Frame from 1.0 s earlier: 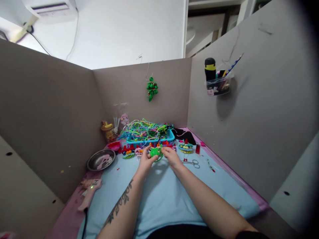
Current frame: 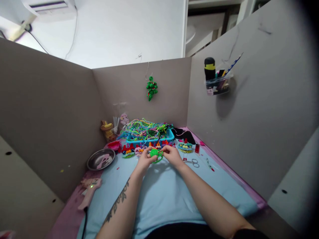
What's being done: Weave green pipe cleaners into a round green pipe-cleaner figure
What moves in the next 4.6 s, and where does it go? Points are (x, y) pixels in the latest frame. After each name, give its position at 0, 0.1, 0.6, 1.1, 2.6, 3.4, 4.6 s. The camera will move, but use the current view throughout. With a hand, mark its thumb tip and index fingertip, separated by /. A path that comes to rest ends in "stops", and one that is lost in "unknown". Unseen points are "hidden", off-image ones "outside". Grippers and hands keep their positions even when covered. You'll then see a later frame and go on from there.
left hand: (158, 157)/(153, 148) (157, 156)/(152, 148) (155, 153)/(149, 147) (155, 153)/(149, 147) (157, 156)/(151, 146) (154, 153)/(146, 145) (155, 153)/(153, 147)
right hand: (163, 153)/(161, 152) (161, 153)/(160, 153) (155, 158)/(154, 151) (160, 151)/(159, 145) (159, 151)/(159, 155) stops

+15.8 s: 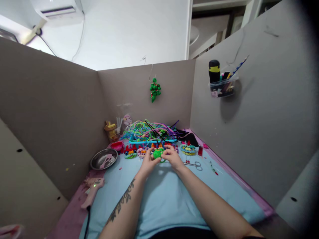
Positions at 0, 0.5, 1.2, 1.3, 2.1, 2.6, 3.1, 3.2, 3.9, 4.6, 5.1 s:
left hand: (162, 158)/(155, 148) (162, 160)/(156, 149) (162, 163)/(160, 153) (162, 163)/(161, 152) (158, 156)/(154, 148) (162, 158)/(154, 146) (159, 155)/(150, 146) (159, 155)/(150, 147) (160, 156)/(153, 148) stops

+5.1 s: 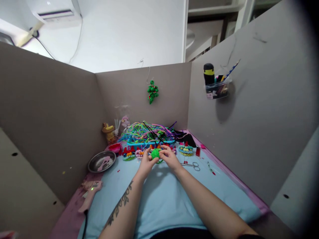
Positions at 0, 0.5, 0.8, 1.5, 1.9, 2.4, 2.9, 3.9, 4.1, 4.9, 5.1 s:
left hand: (159, 158)/(152, 148) (155, 155)/(151, 149) (154, 154)/(150, 150) (153, 154)/(150, 148) (149, 152)/(146, 147) (156, 156)/(150, 148) (156, 156)/(150, 149) (155, 154)/(150, 147) (149, 152)/(145, 148) (149, 152)/(147, 150) (150, 152)/(150, 151)
right hand: (159, 153)/(159, 155) (159, 154)/(159, 155) (159, 155)/(158, 152) (158, 155)/(158, 157) (160, 154)/(161, 155) (157, 156)/(159, 158) (159, 155)/(159, 156) (159, 154)/(160, 156) (177, 143)/(176, 143) (161, 138)/(157, 135) (158, 138)/(152, 135)

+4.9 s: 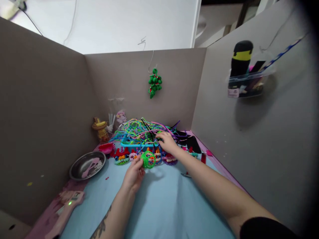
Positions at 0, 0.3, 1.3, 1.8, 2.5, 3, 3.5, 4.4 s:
round green pipe-cleaner figure: (148, 159) (151, 162) hidden hidden (140, 159) (159, 169) (155, 165) (156, 170)
green pipe cleaner: hidden hidden hidden (151, 112) (157, 117) (161, 150) (171, 161) (169, 168)
right hand: (160, 141)/(156, 137) (157, 140)/(151, 136) (147, 136)/(143, 137) (150, 107)/(150, 109) (158, 102)/(157, 105) (166, 132)/(163, 132) (179, 150)/(176, 146) (165, 172)/(160, 170)

